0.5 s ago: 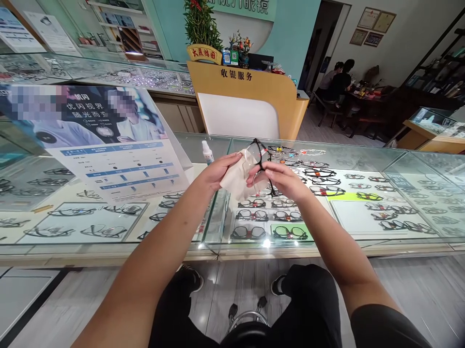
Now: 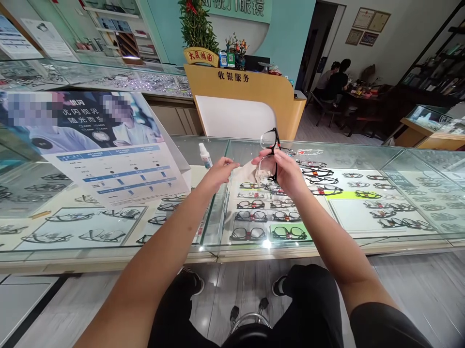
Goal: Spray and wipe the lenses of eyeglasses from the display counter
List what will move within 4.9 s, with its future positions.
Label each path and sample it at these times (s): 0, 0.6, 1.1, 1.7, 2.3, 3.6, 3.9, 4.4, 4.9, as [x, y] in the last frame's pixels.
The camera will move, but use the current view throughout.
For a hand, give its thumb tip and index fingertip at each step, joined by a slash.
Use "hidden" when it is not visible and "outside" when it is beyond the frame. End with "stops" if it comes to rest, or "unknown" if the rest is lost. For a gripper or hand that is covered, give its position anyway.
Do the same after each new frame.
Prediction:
black-framed eyeglasses: [272, 155] [277, 155] [265, 160] [256, 168] [252, 172] [252, 170] [251, 172] [252, 171] [250, 174]
cream lens cleaning cloth: [243, 174] [256, 165] [241, 157] [242, 159] [241, 165] [250, 160] [249, 161] [249, 161] [249, 165]
left hand: [243, 163]/[236, 165] [256, 165]/[260, 168] [243, 152]/[238, 155] [237, 154]/[239, 157] [246, 154]/[234, 162] [248, 161]/[243, 166] [249, 161]/[246, 164] [244, 154]/[246, 163] [242, 153]/[244, 164]
right hand: [273, 153]/[262, 155] [278, 149]/[268, 151] [263, 159]/[254, 164] [253, 167]/[249, 180] [250, 173]/[242, 185] [250, 174]/[242, 186] [249, 175]/[242, 188] [249, 171]/[244, 187] [246, 177]/[241, 191]

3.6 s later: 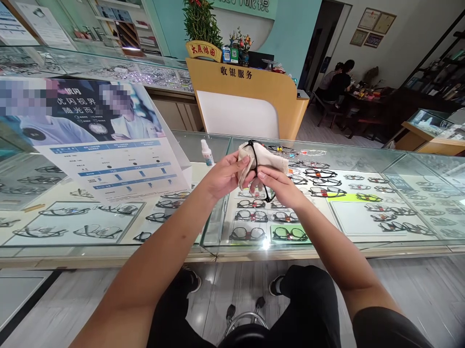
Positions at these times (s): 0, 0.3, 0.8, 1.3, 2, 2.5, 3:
black-framed eyeglasses: [257, 169] [256, 171] [257, 170] [255, 174] [257, 172] [270, 147] [262, 158]
cream lens cleaning cloth: [256, 159] [255, 159] [254, 159] [254, 164] [256, 161] [267, 138] [258, 150]
left hand: [254, 160]/[247, 165] [255, 160]/[250, 163] [250, 152]/[250, 161] [248, 151]/[249, 162] [251, 153]/[248, 161] [274, 147]/[263, 132] [257, 144]/[258, 150]
right hand: [256, 174]/[246, 186] [254, 174]/[245, 188] [255, 171]/[248, 186] [251, 177]/[245, 191] [254, 177]/[249, 190] [271, 148]/[262, 166] [262, 159]/[254, 174]

